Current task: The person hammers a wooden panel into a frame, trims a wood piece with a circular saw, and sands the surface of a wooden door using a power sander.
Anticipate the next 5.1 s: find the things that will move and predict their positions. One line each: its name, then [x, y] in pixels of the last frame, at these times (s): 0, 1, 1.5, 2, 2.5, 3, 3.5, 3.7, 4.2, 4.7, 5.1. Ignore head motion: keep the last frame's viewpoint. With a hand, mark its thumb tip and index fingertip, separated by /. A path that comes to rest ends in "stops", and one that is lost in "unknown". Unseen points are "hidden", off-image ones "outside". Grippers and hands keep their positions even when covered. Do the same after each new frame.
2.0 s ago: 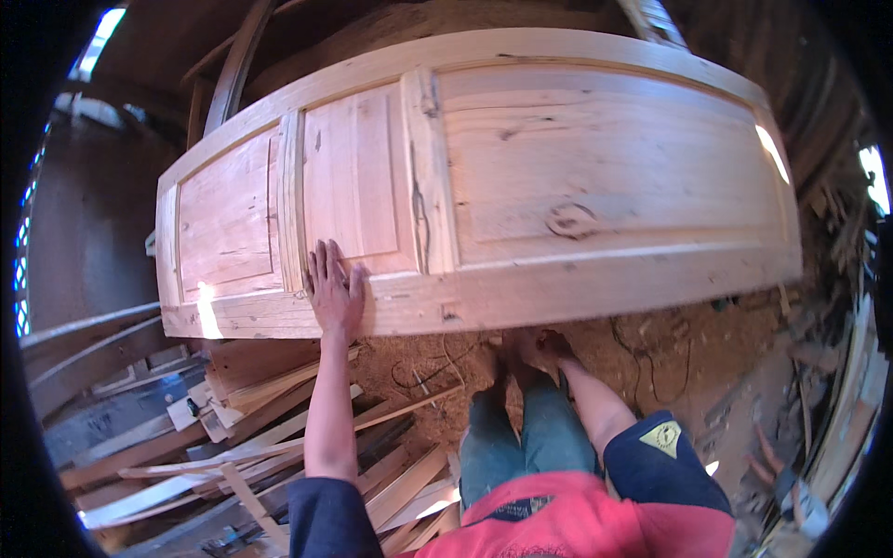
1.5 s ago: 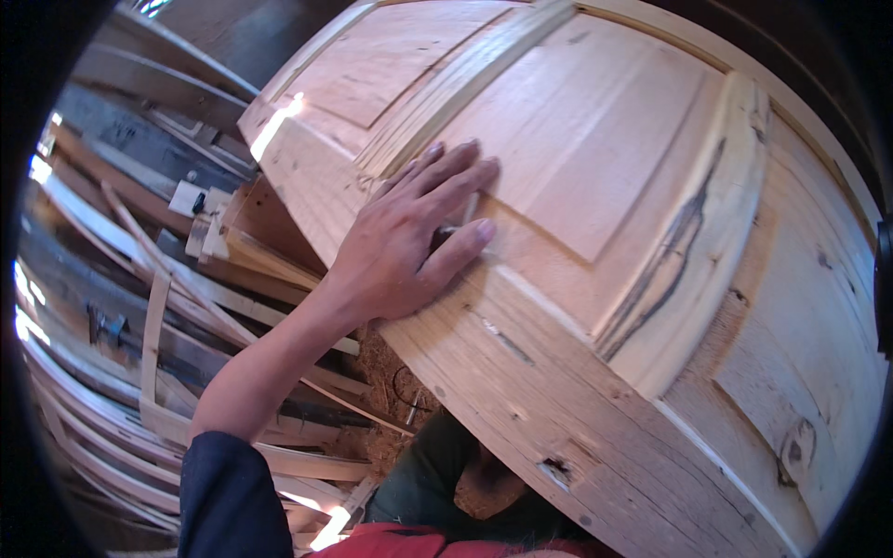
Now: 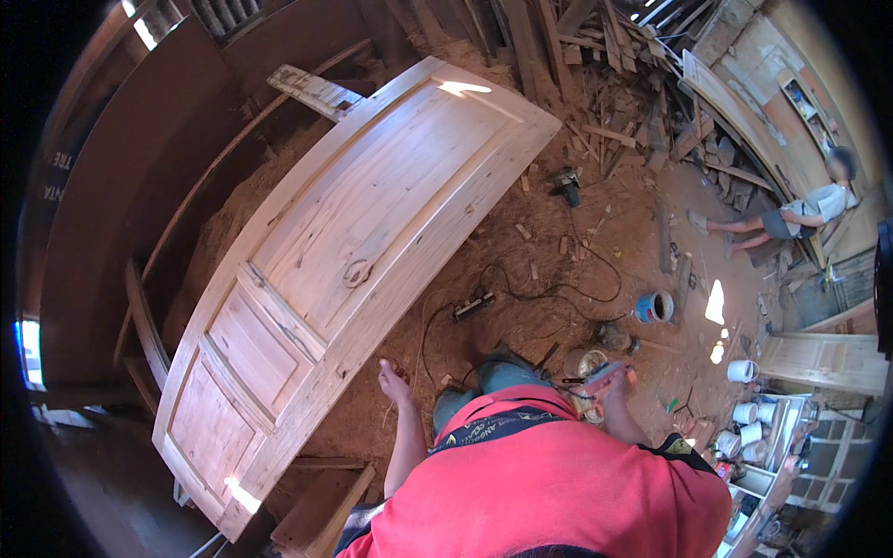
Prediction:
wooden panel door: [318, 262] [303, 224] [269, 216] [293, 185] [301, 163] [282, 141] [307, 174] [324, 222] [340, 264] [335, 272] [346, 258]
orange electric planer: [606, 377] [566, 286] [556, 280] [549, 279] [545, 289] [551, 300] [552, 297] [559, 295] [586, 270] [597, 260] [600, 185]
left hand: [382, 359]/[386, 360] [258, 335]/[264, 334] [198, 273]/[200, 289] [194, 277]/[200, 292] [184, 274]/[192, 286] [164, 249]/[176, 267] [195, 302]/[206, 306] [254, 335]/[264, 339] [335, 370]/[347, 354] [339, 375]/[351, 353] [351, 351]/[355, 377]
right hand: [617, 367]/[611, 371] [571, 274]/[568, 279] [547, 253]/[548, 259] [543, 261]/[544, 267] [548, 276]/[548, 282] [552, 289]/[552, 295] [554, 286]/[554, 293] [561, 283]/[561, 289] [596, 256]/[590, 259] [618, 236]/[609, 238] [618, 172]/[611, 181]

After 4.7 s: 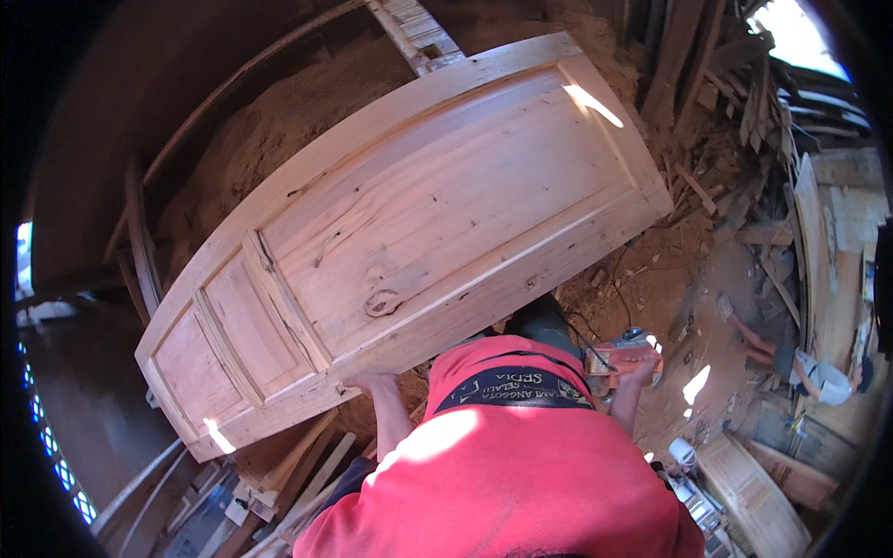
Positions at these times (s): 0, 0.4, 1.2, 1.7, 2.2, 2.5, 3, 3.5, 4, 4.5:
wooden panel door: [363, 254] [370, 243] [421, 228] stops
orange electric planer: [622, 359] [670, 290] [685, 217] [671, 172] [686, 223] [672, 181] [683, 203] [674, 186] [633, 103] [584, 48]
left hand: [340, 377]/[356, 347] [357, 360]/[354, 380] [533, 141]/[500, 135] unknown
right hand: [653, 350]/[646, 346] [693, 290]/[682, 291] [702, 233]/[688, 232] [686, 177]/[677, 192] [706, 237]/[695, 241] [691, 193]/[682, 205] [704, 214]/[693, 223] [694, 197]/[681, 207] [641, 90]/[636, 111] [591, 24]/[582, 42]

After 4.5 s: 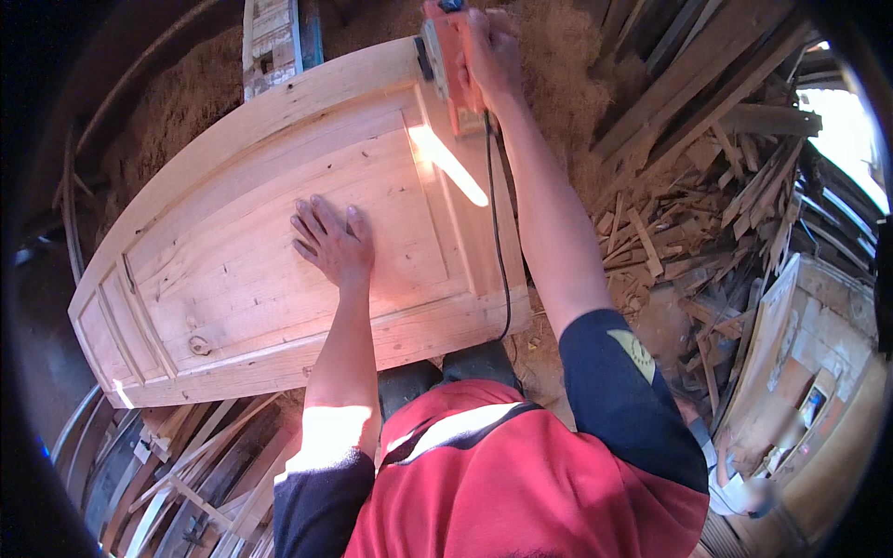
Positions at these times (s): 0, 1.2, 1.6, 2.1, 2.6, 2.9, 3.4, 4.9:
orange electric planer: [455, 59] [463, 92] [461, 92] [462, 62] [434, 45] [431, 125] [438, 128] [471, 63]
right hand: [477, 19]/[461, 47] [495, 48]/[474, 80] [483, 51]/[471, 94] [484, 19]/[468, 59] [447, 1]/[437, 37] [441, 93]/[435, 122] [453, 89]/[442, 118] [494, 21]/[476, 54]

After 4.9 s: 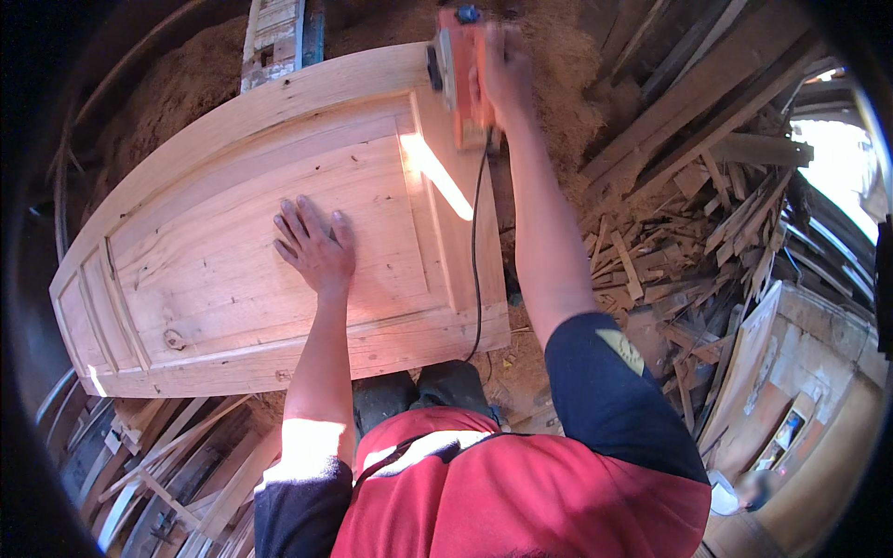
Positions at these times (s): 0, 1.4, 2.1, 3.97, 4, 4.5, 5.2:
orange electric planer: [466, 75] [483, 306] [451, 63] [443, 134] [438, 127] [448, 117] [533, 435]
right hand: [494, 34]/[472, 67] [498, 336]/[486, 341] outside/[459, 49] [465, 103]/[450, 142] [460, 90]/[445, 131] [472, 79]/[453, 116] [555, 439]/[550, 429]

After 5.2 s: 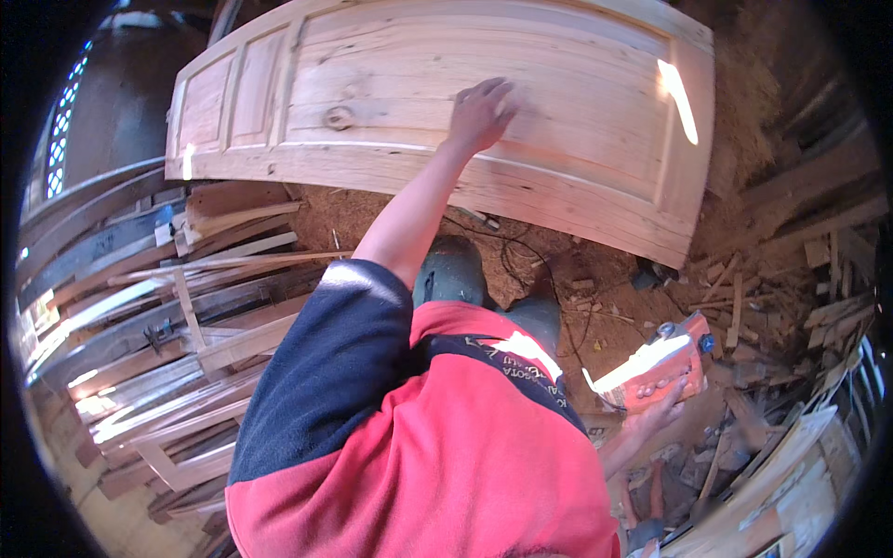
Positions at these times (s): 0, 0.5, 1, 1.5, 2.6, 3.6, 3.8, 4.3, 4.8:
orange electric planer: [659, 368] [464, 244] [267, 170] [255, 188] [254, 200] [267, 38] [275, 21] [244, 120] [225, 205]
left hand: [502, 107]/[494, 86] [241, 145]/[235, 142] [243, 109]/[240, 97] stops
right hand: [682, 377]/[673, 370] [483, 257]/[487, 257] [256, 183]/[276, 190] [239, 208]/[253, 213] [239, 220]/[251, 225] [265, 17]/[273, 31] outside/[278, 7] [240, 117]/[250, 131] [212, 222]/[223, 229]

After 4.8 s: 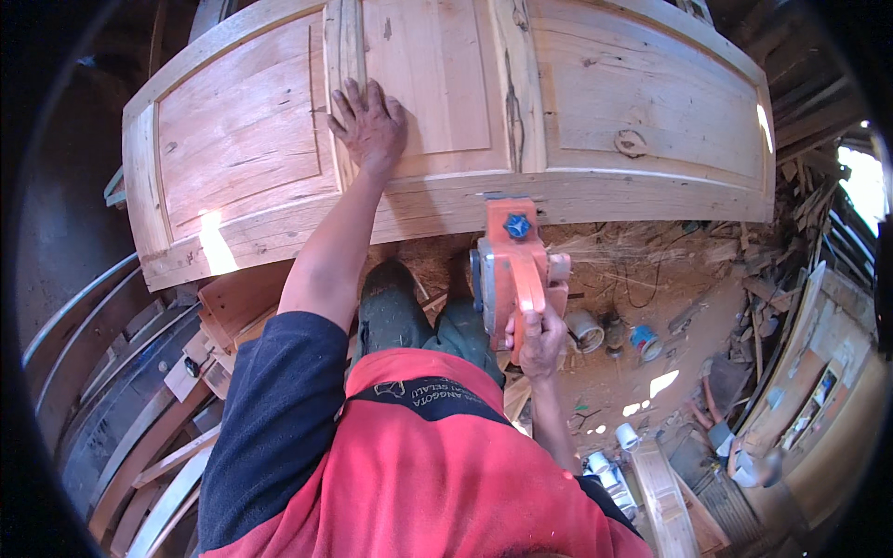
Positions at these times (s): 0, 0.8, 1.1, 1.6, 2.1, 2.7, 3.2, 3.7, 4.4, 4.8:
orange electric planer: [518, 273] [355, 231] [342, 151] [362, 265] [344, 173] [342, 175] [342, 149] [318, 17] [363, 242] [357, 188]
right hand: [529, 309]/[515, 314] [350, 269]/[359, 275] [336, 171]/[344, 177] [359, 307]/[368, 307] [334, 199]/[345, 204] [325, 187]/[340, 191] [328, 158]/[338, 171] outside/[323, 4] [364, 281]/[368, 280] [361, 222]/[363, 235]

